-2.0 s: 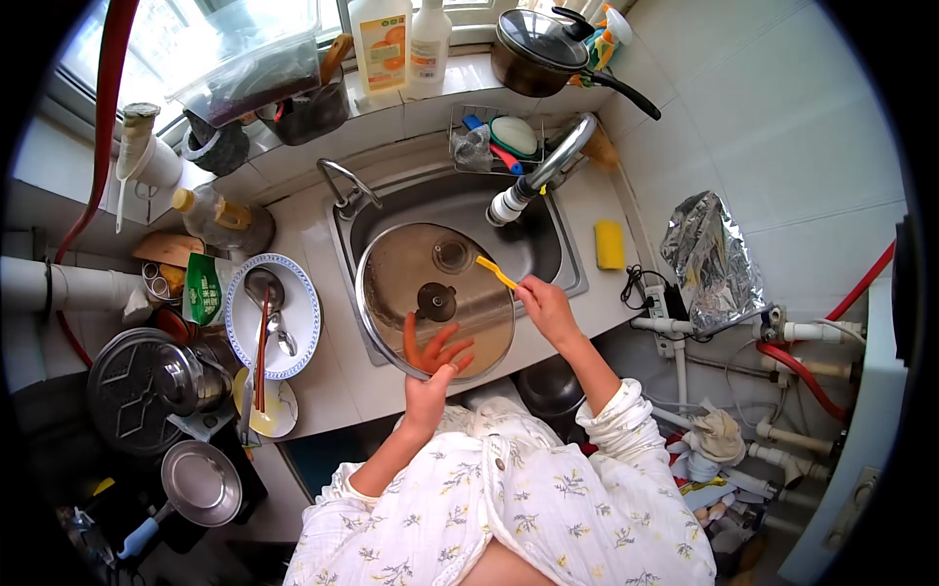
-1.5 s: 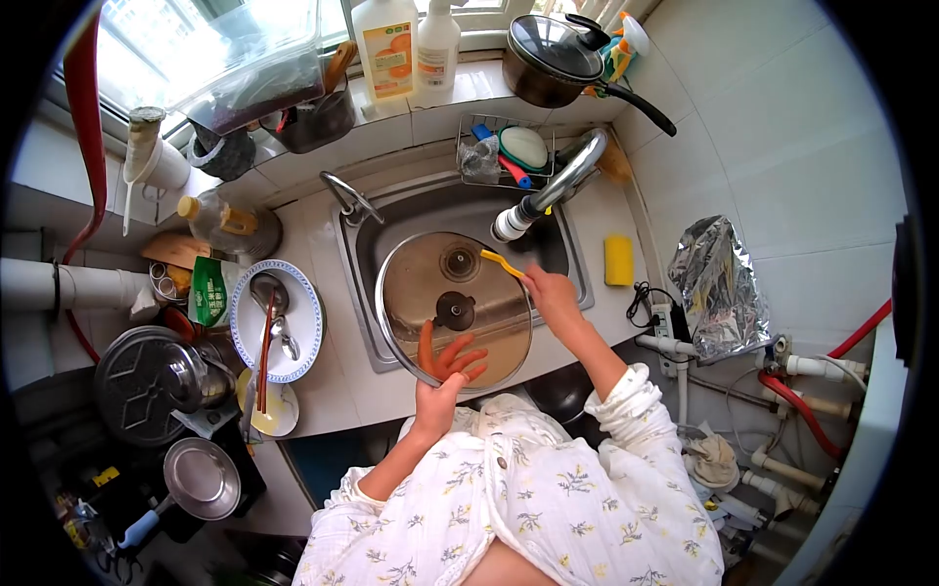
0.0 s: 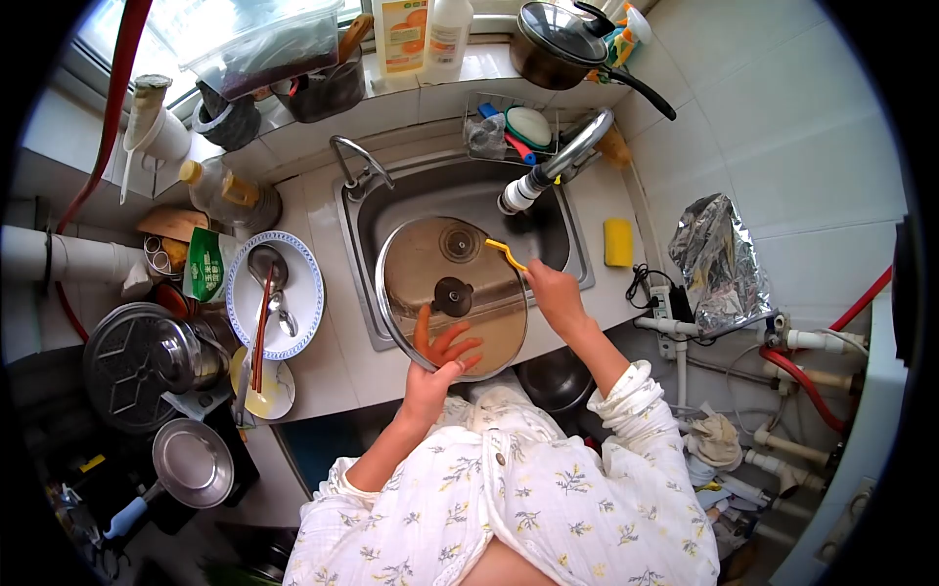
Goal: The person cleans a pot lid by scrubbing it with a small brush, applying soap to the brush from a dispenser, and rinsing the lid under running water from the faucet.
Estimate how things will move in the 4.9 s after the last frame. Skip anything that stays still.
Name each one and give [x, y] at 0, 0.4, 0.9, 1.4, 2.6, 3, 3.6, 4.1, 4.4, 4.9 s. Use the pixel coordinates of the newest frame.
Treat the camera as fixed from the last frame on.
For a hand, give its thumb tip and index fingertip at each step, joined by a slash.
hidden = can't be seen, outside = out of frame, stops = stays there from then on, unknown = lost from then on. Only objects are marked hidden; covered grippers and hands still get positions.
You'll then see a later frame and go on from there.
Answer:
glass pot lid with black knob: [452, 297] [459, 304] [464, 308] [453, 296] [460, 261] [460, 245] [449, 237] [444, 236] [439, 236] [458, 240]
small yellow brush: [508, 255] [502, 254] [502, 251] [519, 297] [537, 238] [572, 187] [560, 178] [492, 239] [501, 244] [526, 248]
metal faucet handle: hidden hidden hidden hidden hidden [586, 164] [589, 173] [564, 163] stops
left hand: [459, 367]/[428, 306] [467, 379]/[435, 316] [473, 382]/[442, 321] [469, 366]/[431, 312] [443, 317]/[433, 273] [443, 297]/[434, 254] [439, 287]/[423, 250] [451, 283]/[425, 247] [452, 278]/[420, 247] [448, 270]/[435, 247]
right hand: [525, 275]/[535, 275] [521, 274]/[530, 277] [517, 269]/[524, 273] [535, 317]/[537, 328] [553, 257]/[561, 256] [581, 194]/[583, 188] [577, 189]/[576, 181] [510, 255]/[500, 239] [509, 257]/[504, 246] [534, 263]/[531, 250]

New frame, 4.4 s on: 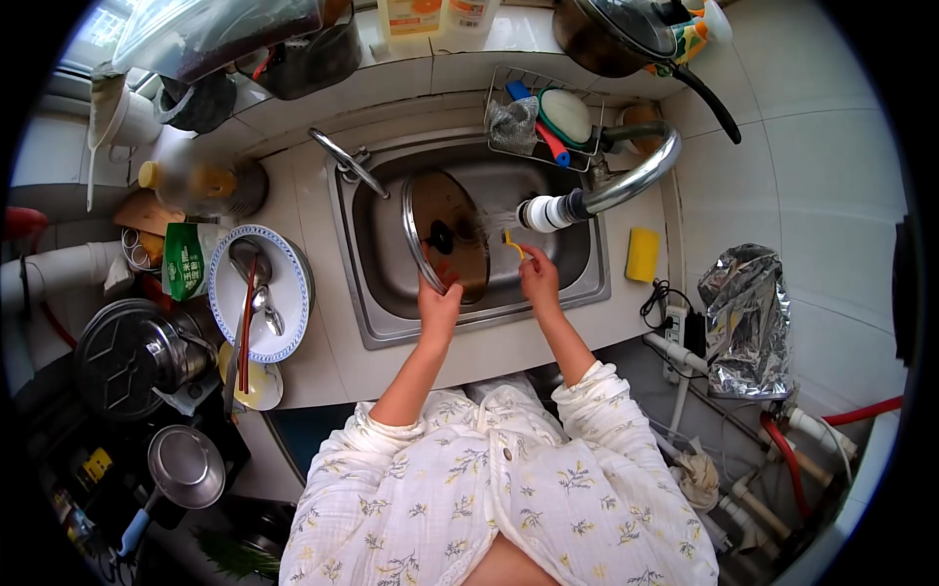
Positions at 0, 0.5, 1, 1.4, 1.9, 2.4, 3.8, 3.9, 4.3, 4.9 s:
glass pot lid with black knob: [445, 236] [467, 235] [463, 236] [458, 247] [478, 241] [475, 228] [480, 264] [480, 272] [475, 281] [444, 275]
small yellow brush: [515, 245] [543, 253] [508, 238] [510, 241] [535, 243] [599, 207] [558, 282] [563, 292] [558, 304] [535, 296]
left hand: [456, 287]/[422, 246] [452, 270]/[439, 241] [462, 279]/[435, 244] [464, 291]/[433, 258] [448, 290]/[439, 247] [443, 278]/[438, 236] [404, 286]/[400, 276] [402, 277]/[417, 263] [416, 294]/[415, 267] [391, 306]/[386, 274]
right hand: [522, 262]/[518, 247] [549, 271]/[548, 256] [522, 256]/[514, 242] [524, 261]/[517, 249] [549, 258]/[548, 242] [609, 214]/[614, 207] [530, 303]/[525, 298] [538, 314]/[529, 310] [537, 326]/[526, 314] [546, 324]/[545, 296]

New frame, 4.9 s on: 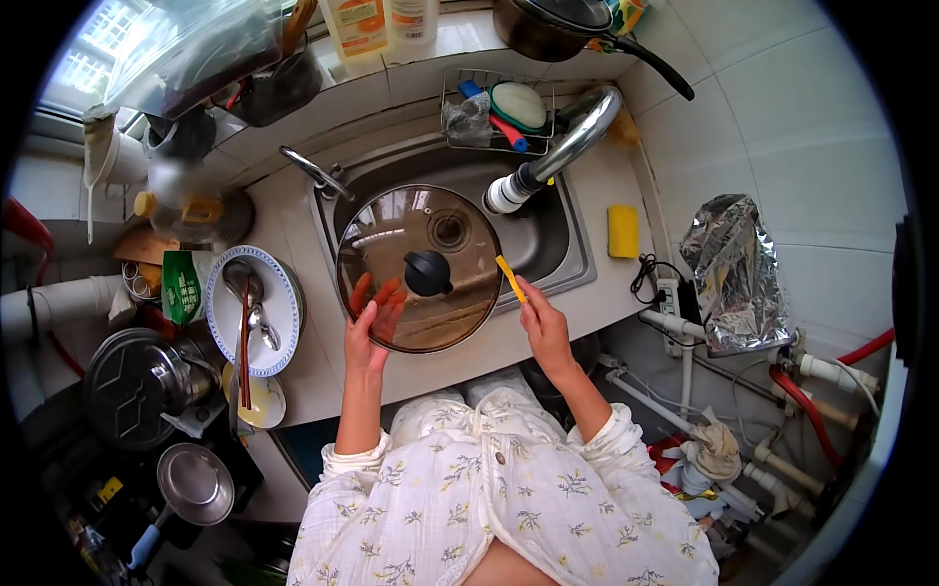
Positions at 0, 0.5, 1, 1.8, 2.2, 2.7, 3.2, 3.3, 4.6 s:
glass pot lid with black knob: [421, 270] [413, 275] [422, 285] [441, 300] [432, 299] [412, 295] [406, 298] [400, 298] [395, 296]
small yellow brush: [511, 278] [500, 270] [502, 253] [504, 250] [487, 239] [454, 226] [460, 226] [478, 234] [465, 224]
left hand: [373, 304]/[367, 276] [370, 318]/[361, 287] [376, 325]/[370, 292] [389, 330]/[387, 300] [382, 331]/[383, 297] [363, 334]/[365, 299] [358, 332]/[363, 294] [354, 332]/[361, 295] [355, 318]/[372, 283]
right hand: [525, 304]/[521, 277] [512, 289]/[500, 299] [516, 272]/[510, 289] [524, 268]/[523, 286] [511, 252]/[515, 267] [484, 243]/[491, 250] [491, 242]/[498, 245] [495, 246]/[503, 248] [492, 233]/[510, 228]

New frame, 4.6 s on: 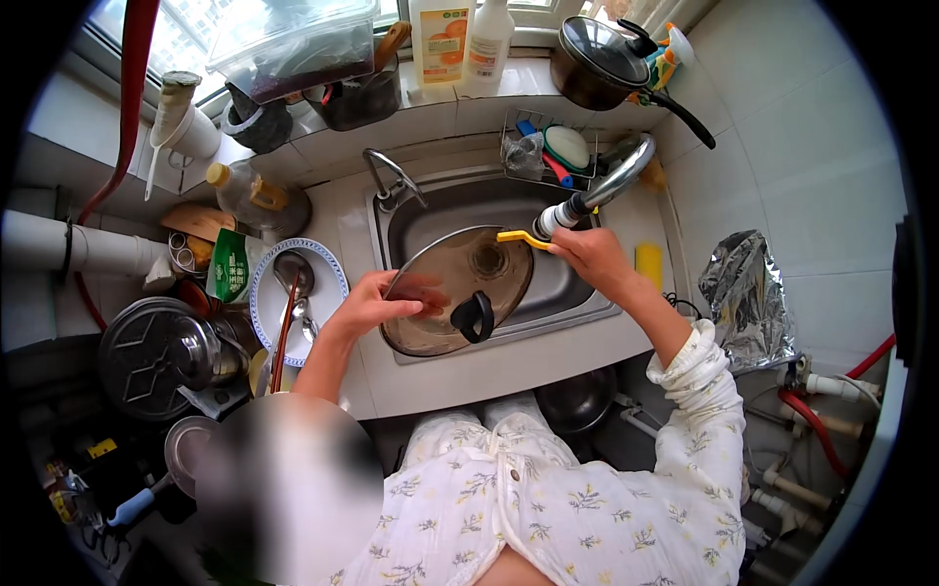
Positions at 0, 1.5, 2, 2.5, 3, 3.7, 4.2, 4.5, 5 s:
small yellow brush: [524, 237] [509, 253] [499, 263] [537, 271] [529, 246] [512, 248] [529, 293] [548, 287] [546, 283]
left hand: [420, 306]/[437, 279] [436, 311]/[454, 287] [441, 316]/[461, 291] [407, 320]/[419, 288] [416, 335]/[423, 301] [432, 346]/[436, 308] [435, 346]/[438, 313] [431, 342]/[432, 311] [439, 310]/[436, 293]
right hand: [546, 246]/[561, 244] [535, 263]/[555, 257] [528, 269]/[546, 263] [554, 287]/[558, 299] [542, 267]/[541, 282] [534, 268]/[545, 266] [552, 300]/[561, 284] [566, 299]/[573, 286] [566, 301]/[573, 294]

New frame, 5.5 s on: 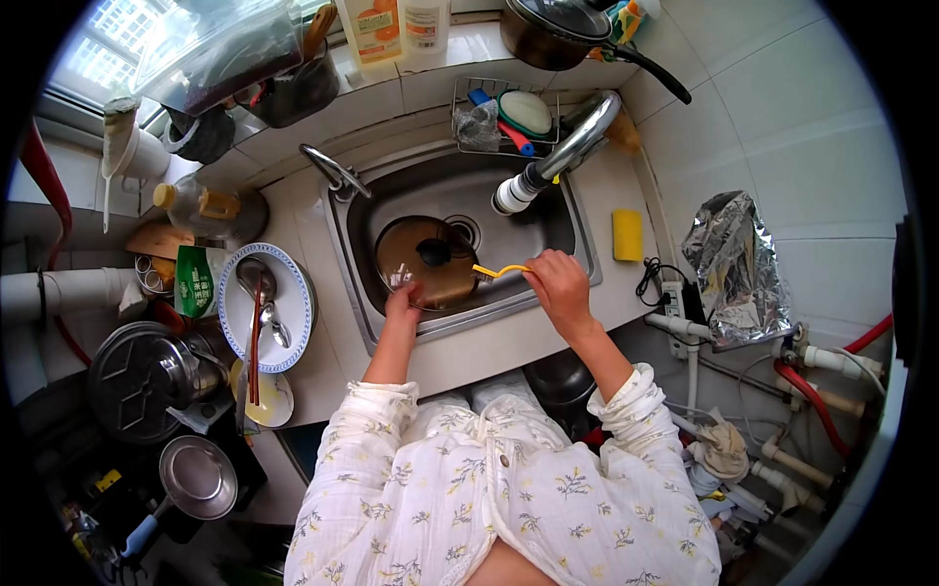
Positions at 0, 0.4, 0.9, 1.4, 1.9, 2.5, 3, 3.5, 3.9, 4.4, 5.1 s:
glass pot lid with black knob: [427, 261] [433, 237] stops
small yellow brush: [502, 270] [500, 264] [501, 259] [533, 244] [581, 167] [583, 174] [508, 225] [512, 235] stops
left hand: [412, 283]/[406, 277] [441, 264]/[448, 260] [472, 253]/[476, 253] [483, 240]/[491, 241] [492, 222]/[495, 221] [492, 208]/[492, 204] [478, 215]/[482, 214] [491, 218]/[495, 217] [495, 212]/[504, 211] stops
right hand: [528, 273]/[533, 267] [526, 273]/[531, 266] [524, 274]/[529, 271] [544, 262]/[551, 261] [600, 173]/[600, 173] [602, 168]/[601, 169] [523, 237]/[522, 230] [521, 249]/[516, 254] stops

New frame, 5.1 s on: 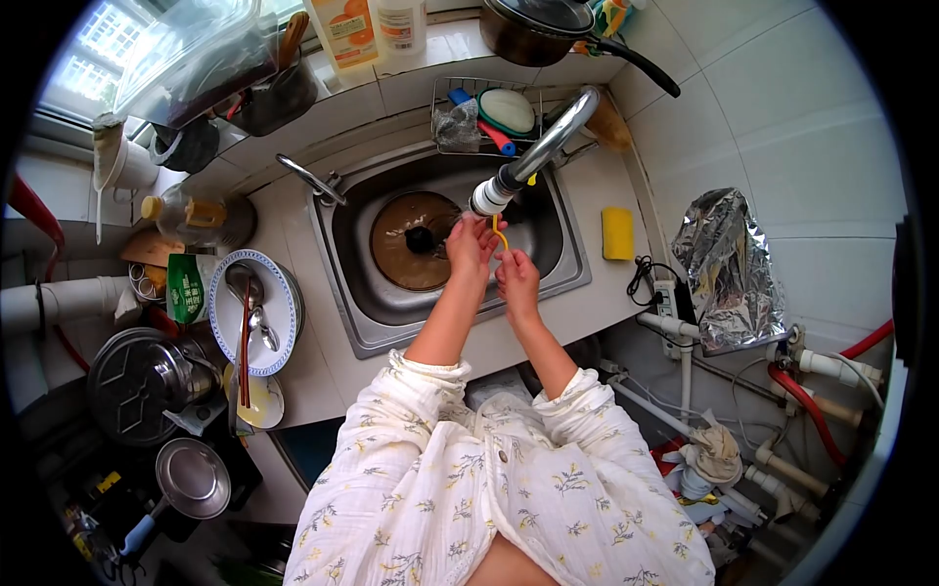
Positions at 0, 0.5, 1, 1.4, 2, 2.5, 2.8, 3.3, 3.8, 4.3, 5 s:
glass pot lid with black knob: [420, 240] [420, 240] [420, 244] [437, 225] [423, 252] [404, 258] [441, 282] [431, 257] [413, 254] [435, 305] [426, 331]
small yellow brush: [500, 234] [490, 235] [476, 231] [472, 217] [494, 265] [471, 222] [465, 213] [552, 174] [503, 257] [499, 273] [465, 306]
left hand: [474, 214]/[482, 213] [447, 223]/[447, 226] [389, 262]/[377, 273] [419, 235]/[419, 233] [402, 286]/[390, 260] [393, 315]/[377, 278] [411, 323]/[406, 287] [389, 285]/[396, 266] [357, 283]/[380, 270] [389, 323]/[402, 322] [403, 364]/[415, 368]
right hand: [505, 251]/[496, 257] [496, 251]/[488, 257] [474, 238]/[471, 242] [469, 239]/[466, 241] [511, 282]/[509, 293] [485, 235]/[484, 251] [484, 228]/[488, 239] [558, 181]/[562, 179] [521, 271]/[516, 264] [510, 289]/[508, 271] [476, 322]/[473, 305]

